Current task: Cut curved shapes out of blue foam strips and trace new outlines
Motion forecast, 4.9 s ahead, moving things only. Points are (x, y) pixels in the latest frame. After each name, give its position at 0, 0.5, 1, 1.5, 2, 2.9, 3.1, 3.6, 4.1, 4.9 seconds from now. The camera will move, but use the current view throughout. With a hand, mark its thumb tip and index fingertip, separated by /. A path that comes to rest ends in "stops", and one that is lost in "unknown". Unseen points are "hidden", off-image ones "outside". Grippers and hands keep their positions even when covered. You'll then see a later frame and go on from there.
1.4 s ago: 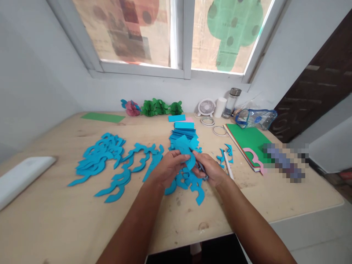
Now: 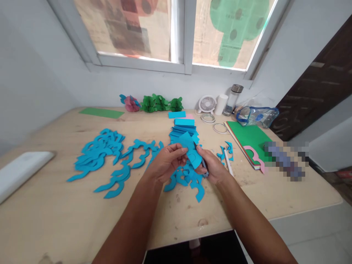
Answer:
right hand: (196, 147)/(200, 162) (199, 147)/(198, 162) (197, 146)/(198, 158) (195, 148)/(193, 160) (193, 149)/(194, 162) (191, 148)/(194, 164) (192, 149)/(194, 165) (191, 149)/(194, 164) (191, 149)/(194, 163) (190, 151)/(192, 162)

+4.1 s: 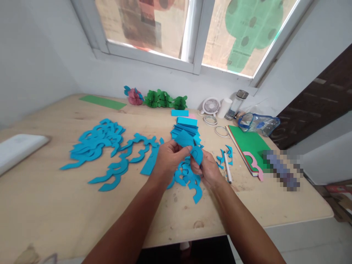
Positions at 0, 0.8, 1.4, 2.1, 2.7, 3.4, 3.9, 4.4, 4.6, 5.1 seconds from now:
blue foam strip with traced curves: (191, 146) (191, 146) (189, 148) (187, 150) (187, 152) (184, 155) (184, 155) stops
small black-bladed snips: (200, 168) hidden hidden (195, 157) (195, 155) (192, 153) stops
left hand: (193, 148)/(189, 152) (192, 147)/(187, 151) (190, 146)/(186, 150) (187, 144)/(184, 148) stops

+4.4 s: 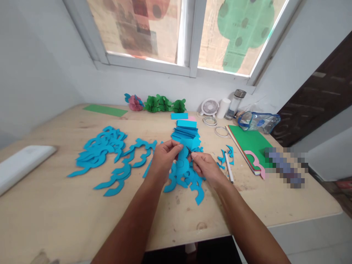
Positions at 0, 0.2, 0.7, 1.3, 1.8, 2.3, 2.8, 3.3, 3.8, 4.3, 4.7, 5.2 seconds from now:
blue foam strip with traced curves: (183, 158) (183, 159) (184, 160) (189, 161) (191, 161) (191, 161) (189, 161) (187, 162) (186, 163) (184, 163) stops
left hand: (185, 146)/(181, 151) (185, 146)/(181, 151) (186, 146)/(182, 152) (188, 147)/(182, 152) (189, 149)/(184, 155) (188, 149)/(184, 155) (189, 148)/(184, 154) (188, 148)/(184, 153) (188, 149)/(185, 154) (188, 149)/(184, 153) (188, 150)/(184, 154) (190, 151)/(185, 155)
right hand: (191, 152)/(190, 164) (192, 152)/(191, 165) (192, 152)/(191, 164) (193, 151)/(196, 165) (193, 151)/(194, 164) (193, 151)/(194, 163) (193, 151)/(197, 164) (192, 152)/(197, 165) (192, 152)/(198, 168) (192, 152)/(197, 168) (191, 152)/(195, 168) (191, 152)/(198, 169)

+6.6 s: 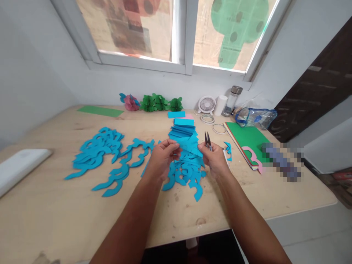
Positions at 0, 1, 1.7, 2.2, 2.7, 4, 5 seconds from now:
blue foam strip with traced curves: (186, 145) (182, 143) (178, 142) stops
small black-bladed snips: (208, 142) (205, 144) (192, 152) (191, 152) (191, 151) stops
left hand: (182, 145)/(178, 148) (189, 146)/(186, 148) (185, 144)/(183, 147) (186, 144)/(185, 148) (186, 144)/(184, 147) (186, 144)/(184, 146) (180, 143)/(175, 145)
right hand: (198, 145)/(202, 149) (196, 145)/(197, 149) (192, 145)/(187, 158) (192, 145)/(189, 161) (192, 145)/(188, 160) (192, 146)/(187, 160) (191, 148)/(190, 162)

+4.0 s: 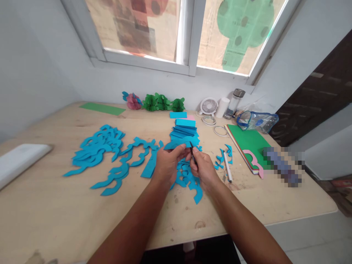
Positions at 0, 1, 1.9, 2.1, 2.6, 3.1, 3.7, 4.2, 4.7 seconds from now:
blue foam strip with traced curves: (181, 143) (181, 145) (187, 143) (184, 142) (189, 144) stops
left hand: (188, 145)/(186, 147) (182, 144)/(177, 146) (188, 144)/(183, 147) (187, 146)/(182, 147) (190, 149)/(187, 151) stops

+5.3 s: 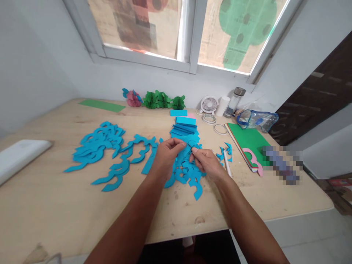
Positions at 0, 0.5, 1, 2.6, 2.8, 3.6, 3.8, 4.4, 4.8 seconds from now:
small black-bladed snips: (192, 151) (192, 150) (194, 150) (194, 152) (194, 152) (194, 153) (194, 153) (196, 157) hidden
right hand: (191, 147)/(191, 162) (192, 146)/(190, 160) (194, 145)/(193, 159) (195, 145)/(195, 162) (194, 147)/(195, 162) (194, 146)/(198, 164) (194, 146)/(198, 163) (193, 146)/(197, 161) (195, 146)/(197, 160)

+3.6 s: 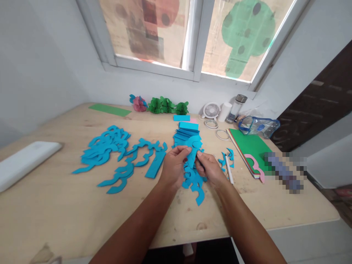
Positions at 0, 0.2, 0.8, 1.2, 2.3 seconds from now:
right hand: (197, 151)/(201, 168) (197, 151)/(201, 168) (197, 151)/(200, 166) (198, 151)/(199, 165) (195, 153)/(193, 164)

